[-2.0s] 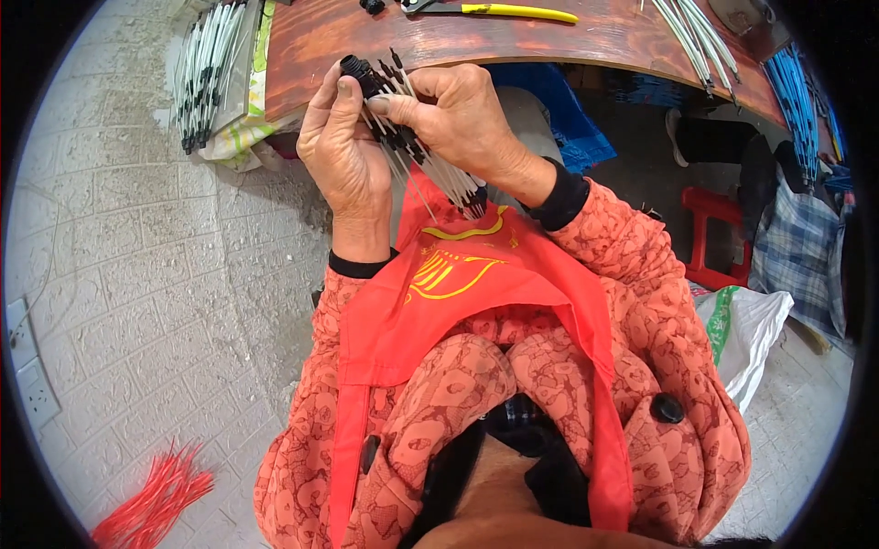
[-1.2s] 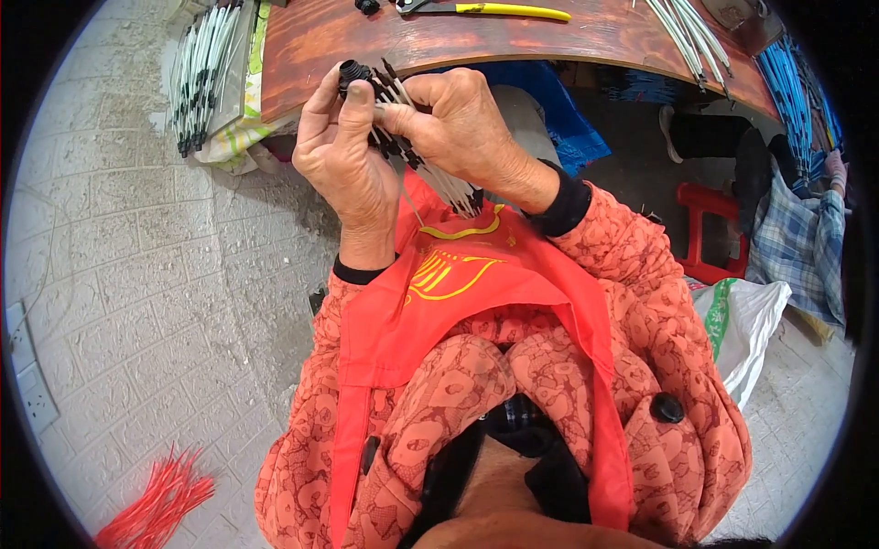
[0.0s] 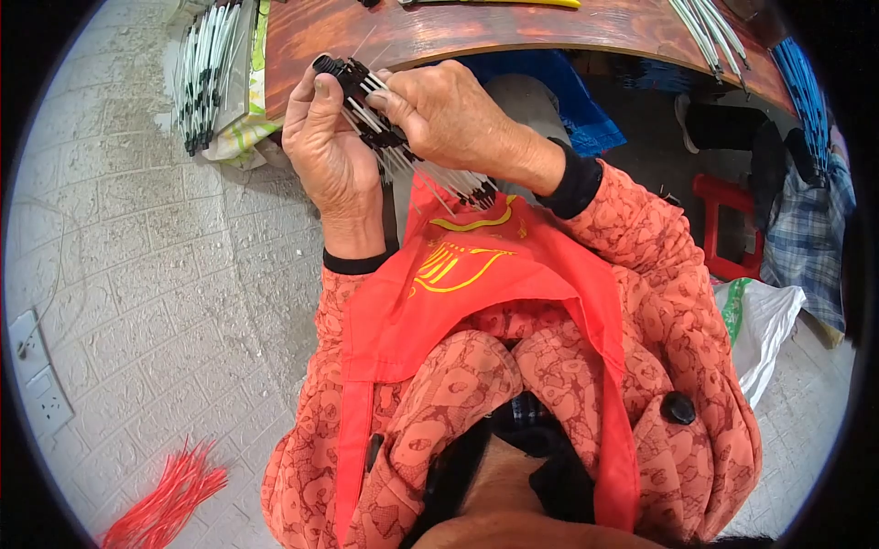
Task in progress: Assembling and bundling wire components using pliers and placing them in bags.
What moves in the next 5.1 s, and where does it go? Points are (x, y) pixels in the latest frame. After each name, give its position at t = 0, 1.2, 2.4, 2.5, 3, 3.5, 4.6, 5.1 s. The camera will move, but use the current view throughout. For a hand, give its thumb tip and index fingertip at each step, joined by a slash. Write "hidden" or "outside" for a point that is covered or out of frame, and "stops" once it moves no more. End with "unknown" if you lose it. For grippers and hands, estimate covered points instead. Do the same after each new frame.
left hand: (319, 83)/(320, 67) (342, 73)/(355, 55) (318, 78)/(344, 55) (316, 80)/(343, 56) (322, 86)/(346, 58) (314, 92)/(336, 67) (310, 93)/(340, 72) (308, 101)/(332, 79)
right hand: (378, 99)/(395, 105) (383, 102)/(403, 113) (376, 102)/(395, 107) (372, 100)/(393, 108) (372, 117)/(395, 124) (378, 117)/(399, 120) (373, 111)/(379, 107) (371, 117)/(383, 113)

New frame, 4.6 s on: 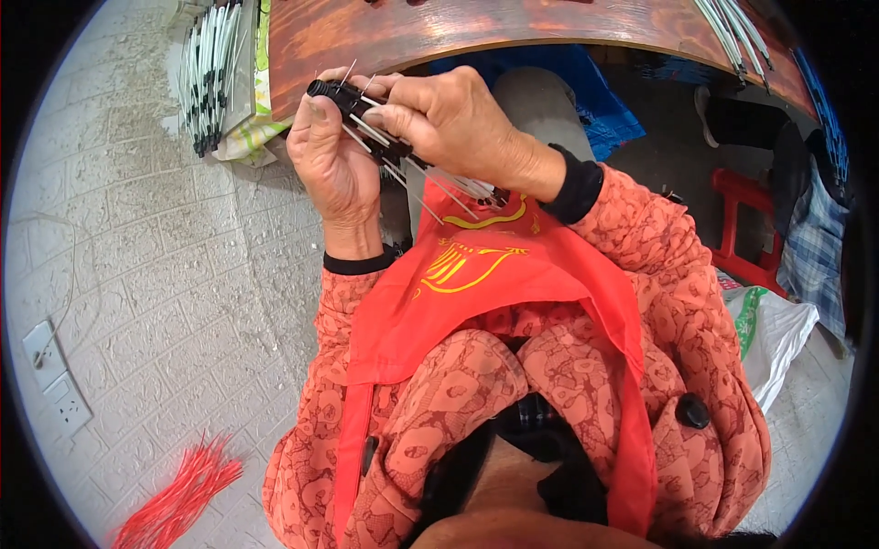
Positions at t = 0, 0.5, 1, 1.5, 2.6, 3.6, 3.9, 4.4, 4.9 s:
bundle of white umbrella ribs with black hub: (394, 147) (398, 155) (389, 152) (388, 154) (397, 152) (405, 159) (416, 169) (419, 181) (415, 187)
left hand: (309, 98)/(341, 73) (308, 106)/(333, 81) (306, 108)/(334, 76) (306, 111)/(334, 79) (315, 112)/(344, 80) (334, 142)/(367, 95) (365, 170)/(396, 115) (342, 202)/(398, 135) (356, 196)/(390, 114)
right hand: (378, 111)/(384, 106) (375, 118)/(388, 113) (374, 122)/(392, 120) (374, 125)/(393, 122) (378, 122)/(404, 122) (399, 151)/(423, 131) (404, 158)/(400, 112) (424, 188)/(403, 150) (427, 183)/(385, 138)

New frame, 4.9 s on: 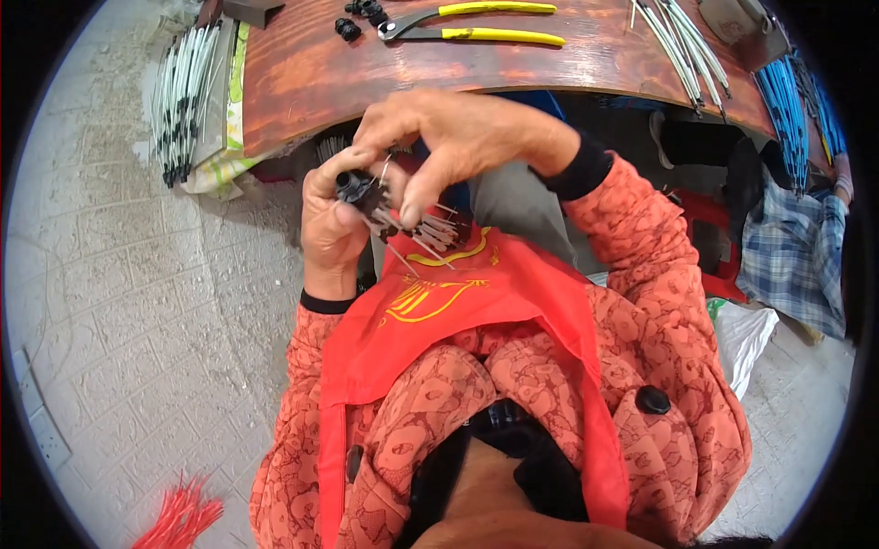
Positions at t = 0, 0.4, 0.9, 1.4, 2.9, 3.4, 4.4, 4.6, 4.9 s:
bundle of white umbrella ribs with black hub: (396, 215) (368, 230) (368, 226) (387, 235) (402, 223) (407, 226) (415, 218) stops
yellow-handled pliers: (460, 23) (490, 40) (456, 141) (470, 153) (482, 160) (475, 160) (494, 165) (493, 167) (497, 177)
left hand: (340, 224)/(370, 145) (318, 233)/(353, 131) (312, 226)/(345, 129) (337, 232)/(364, 134) (429, 214)/(409, 152) (437, 233)/(420, 155) (446, 232)/(432, 161) (436, 233)/(428, 164) (447, 234)/(435, 155)
right hand: (406, 211)/(364, 169) (476, 41)/(480, 9) (495, 162)/(462, 133) (510, 114)/(444, 80) (544, 183)/(486, 155) (525, 152)/(496, 129) (527, 164)/(485, 137) (530, 172)/(480, 125) (556, 188)/(494, 137)

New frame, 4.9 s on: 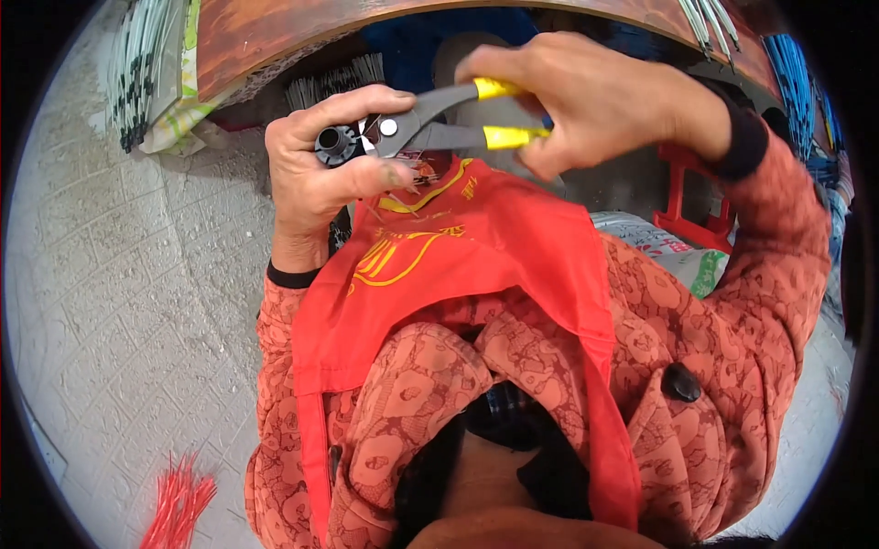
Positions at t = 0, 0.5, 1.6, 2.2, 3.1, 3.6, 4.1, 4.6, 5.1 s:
bundle of white umbrella ribs with black hub: (376, 159) (370, 154) (384, 166) (396, 174) (383, 190) (375, 200) (370, 196) (375, 197) (366, 185)
yellow-handled pliers: (481, 114) (472, 53) (488, 58) (513, 97) (480, 121) (462, 107) (456, 108) (454, 107) (430, 93)
left hand: (418, 180)/(405, 89) (417, 147)/(381, 49) (414, 150)/(400, 66) (415, 160)/(402, 74) (431, 205)/(390, 123) (301, 226)/(355, 103) (220, 221)/(369, 100) (258, 216)/(373, 106) (222, 165)/(347, 91)
right hand: (546, 132)/(477, 71) (488, 22)/outside (537, 58)/(542, 46) (414, 157)/(410, 138) (539, 137)/(483, 108) (500, 81)/(479, 58) (497, 95)/(499, 76) (512, 99)/(541, 80) (495, 90)/(520, 63)

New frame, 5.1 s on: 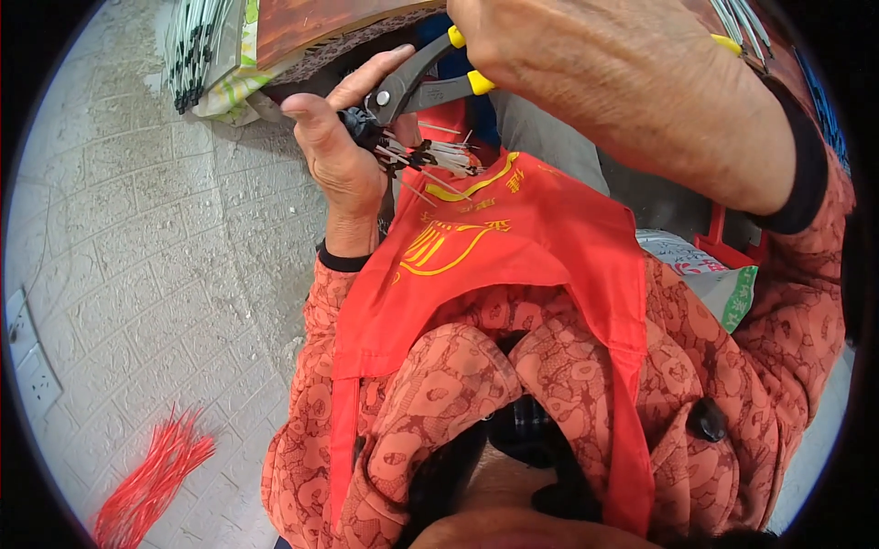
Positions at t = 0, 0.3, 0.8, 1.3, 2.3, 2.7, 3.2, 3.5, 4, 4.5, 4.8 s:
bundle of white umbrella ribs with black hub: (405, 150) (352, 139) (354, 125) (352, 152) (358, 161) (354, 150) (367, 149) (397, 144) (381, 148) (378, 136) (382, 151)
yellow-handled pliers: (470, 60) (449, 4) (408, 67) (403, 90) (328, 81) (334, 76) (363, 161) (426, 70) (490, 78) (451, 66) (471, 76)
left hand: (266, 110)/(395, 64) (189, 164)/(317, 37) (226, 152)/(318, 24) (280, 171)/(322, 77) (280, 173)/(319, 68) (278, 154)/(306, 57) (287, 150)/(312, 60) (310, 137)/(354, 38) (283, 157)/(357, 47) (298, 139)/(367, 56) (302, 157)/(378, 65)
right hand: (533, 62)/(556, 36) (478, 48)/(478, 14) (384, 128)/(386, 86) (390, 140)/(392, 97) (324, 124)/(327, 95) (342, 102)/(330, 78) (351, 137)/(332, 125) (374, 84)/(360, 76) (528, 73)/(495, 45) (491, 57)/(457, 10) (514, 60)/(501, 29)

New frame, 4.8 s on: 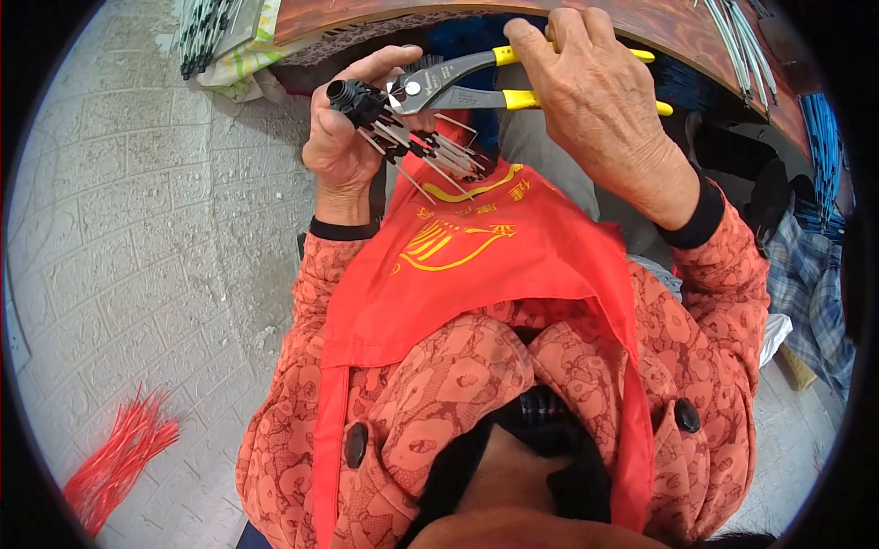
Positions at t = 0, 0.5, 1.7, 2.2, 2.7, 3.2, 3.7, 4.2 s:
bundle of white umbrella ribs with black hub: (404, 137) (412, 149) (423, 159) (421, 133) (436, 139) (427, 132) (429, 132) (450, 149)
yellow-handled pliers: (505, 78) (521, 89) (540, 174) (535, 108) (543, 129) (543, 127) (542, 142) (550, 139)
left hand: (323, 128)/(411, 51) (444, 142)/(430, 79) (454, 192)/(474, 117) (462, 162)/(455, 90) (479, 169)/(479, 96) (475, 168)/(469, 92) (469, 168)/(467, 93) (402, 215)/(474, 100)
right hand: (549, 71)/(544, 39) (568, 82)/(573, 62) (591, 221)/(551, 187) (570, 131)/(552, 70) (569, 163)/(536, 96) (578, 163)/(551, 114) (582, 190)/(555, 153) (587, 190)/(607, 194)

